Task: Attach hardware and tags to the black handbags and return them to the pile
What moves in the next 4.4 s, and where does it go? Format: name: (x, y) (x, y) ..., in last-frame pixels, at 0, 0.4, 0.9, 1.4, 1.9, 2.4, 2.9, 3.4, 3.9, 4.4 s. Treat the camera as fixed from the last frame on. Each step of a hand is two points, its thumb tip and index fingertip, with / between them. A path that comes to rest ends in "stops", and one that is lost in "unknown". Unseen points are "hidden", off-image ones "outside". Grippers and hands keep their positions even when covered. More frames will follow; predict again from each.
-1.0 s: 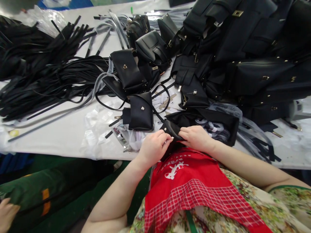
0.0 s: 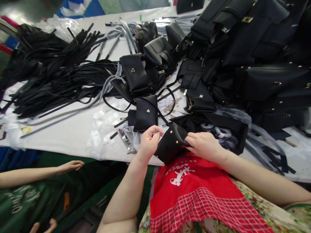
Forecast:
black handbag with gold clasp tab: (171, 143) (172, 145) (173, 143) (191, 111) (182, 123) (182, 123) (190, 150) (205, 148) (199, 150) (196, 148)
left hand: (159, 133)/(164, 134) (171, 135)/(172, 133) (168, 132)/(166, 135) (151, 137)/(149, 138) (149, 136)/(147, 142) (147, 148)/(148, 149) (170, 134)/(176, 131) (197, 142)/(200, 139) (192, 150)/(190, 148) (187, 151)/(191, 152)
right hand: (185, 145)/(189, 144) (187, 148)/(189, 145) (191, 143)/(195, 143) (212, 110)/(220, 105) (176, 144)/(174, 139) (168, 134)/(167, 135) (208, 125)/(200, 127) (203, 154)/(197, 157) (194, 164)/(202, 168) (190, 166)/(200, 170)

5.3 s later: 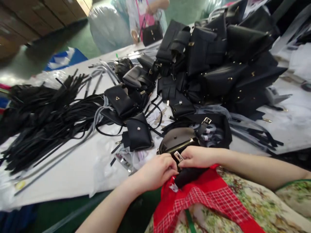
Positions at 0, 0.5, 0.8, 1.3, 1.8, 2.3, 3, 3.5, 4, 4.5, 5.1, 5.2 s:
left hand: (176, 169)/(175, 172) (177, 158)/(178, 157) (176, 158)/(176, 160) (175, 161)/(175, 162) (181, 160)/(181, 161) (179, 173)/(182, 166) (180, 176)/(181, 174) (178, 164)/(181, 167) (181, 168)/(183, 166) (177, 169)/(178, 173) (178, 169)/(181, 176) (178, 168)/(180, 176)
right hand: (180, 167)/(188, 169) (181, 170)/(191, 170) (180, 174)/(190, 173) (181, 171)/(192, 172) unknown

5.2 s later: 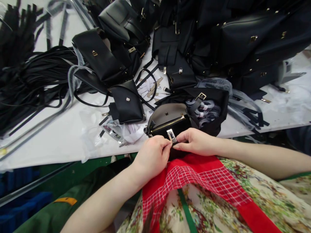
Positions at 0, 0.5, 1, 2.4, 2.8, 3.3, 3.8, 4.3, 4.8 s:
left hand: (170, 144)/(171, 152) (169, 145)/(169, 151) (165, 138)/(166, 141) (168, 137)/(171, 139) (170, 148)/(172, 144) (174, 137)/(173, 140) (170, 123)/(170, 125) (165, 131)/(171, 132) (172, 142)/(172, 143)

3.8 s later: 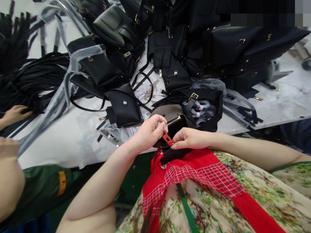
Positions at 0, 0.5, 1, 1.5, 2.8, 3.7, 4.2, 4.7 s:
black handbag with gold clasp tab: (168, 127) (167, 126) (166, 125) (167, 126) (161, 129) (160, 134) (164, 110) (165, 111)
left hand: (167, 124)/(167, 127) (163, 132)/(168, 133) (170, 143)/(170, 144) (146, 124)/(147, 126) (170, 143)/(171, 141) (132, 126)/(134, 125) (121, 137)/(125, 140) (153, 142)/(152, 140)
right hand: (172, 149)/(178, 152) (174, 146)/(174, 150) (173, 146)/(173, 148) (174, 146)/(175, 149) (171, 142)/(173, 144) (174, 141)/(170, 137) (178, 94)/(181, 85) (164, 124)/(158, 113)

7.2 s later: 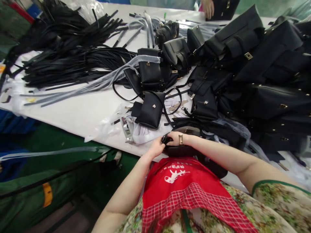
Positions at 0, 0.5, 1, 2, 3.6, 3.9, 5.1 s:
black handbag with gold clasp tab: (180, 145) (175, 147) (175, 148) (171, 148) (170, 146) (172, 145) (182, 136)
left hand: (164, 144)/(166, 140) (158, 142)/(157, 141) (155, 141)/(155, 139) (158, 143)/(158, 142) (153, 141)/(155, 142) (154, 141)/(155, 142) (150, 126)/(151, 125)
right hand: (169, 143)/(167, 141) (166, 143)/(165, 139) (158, 142)/(160, 143) (161, 143)/(162, 143) (159, 143)/(159, 142) (159, 143)/(160, 141) (188, 148)/(189, 147)

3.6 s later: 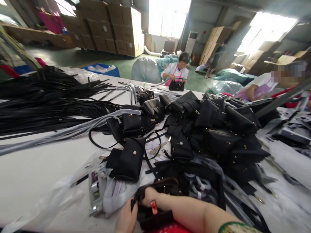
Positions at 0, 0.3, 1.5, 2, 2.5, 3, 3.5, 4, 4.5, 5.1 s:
black handbag with gold clasp tab: (155, 206) (157, 203) (166, 188) (202, 132) (223, 100) (223, 100) hidden hidden hidden hidden
black flap handbag with twist lock: (181, 146) (181, 146) (181, 146) (181, 146) (174, 144) (178, 162) (171, 176) (180, 174) (186, 182) (185, 184)
left hand: (133, 204)/(137, 205) (135, 203)/(137, 204) (131, 180)/(131, 179) (135, 177)/(135, 177) (143, 183)/(143, 184) (179, 169)/(177, 161) (162, 170)/(160, 173) (146, 170)/(148, 169) (163, 175)/(162, 174) (162, 173)/(161, 175)
right hand: (141, 204)/(141, 203) (141, 205)/(142, 202) (176, 202)/(176, 202) unknown

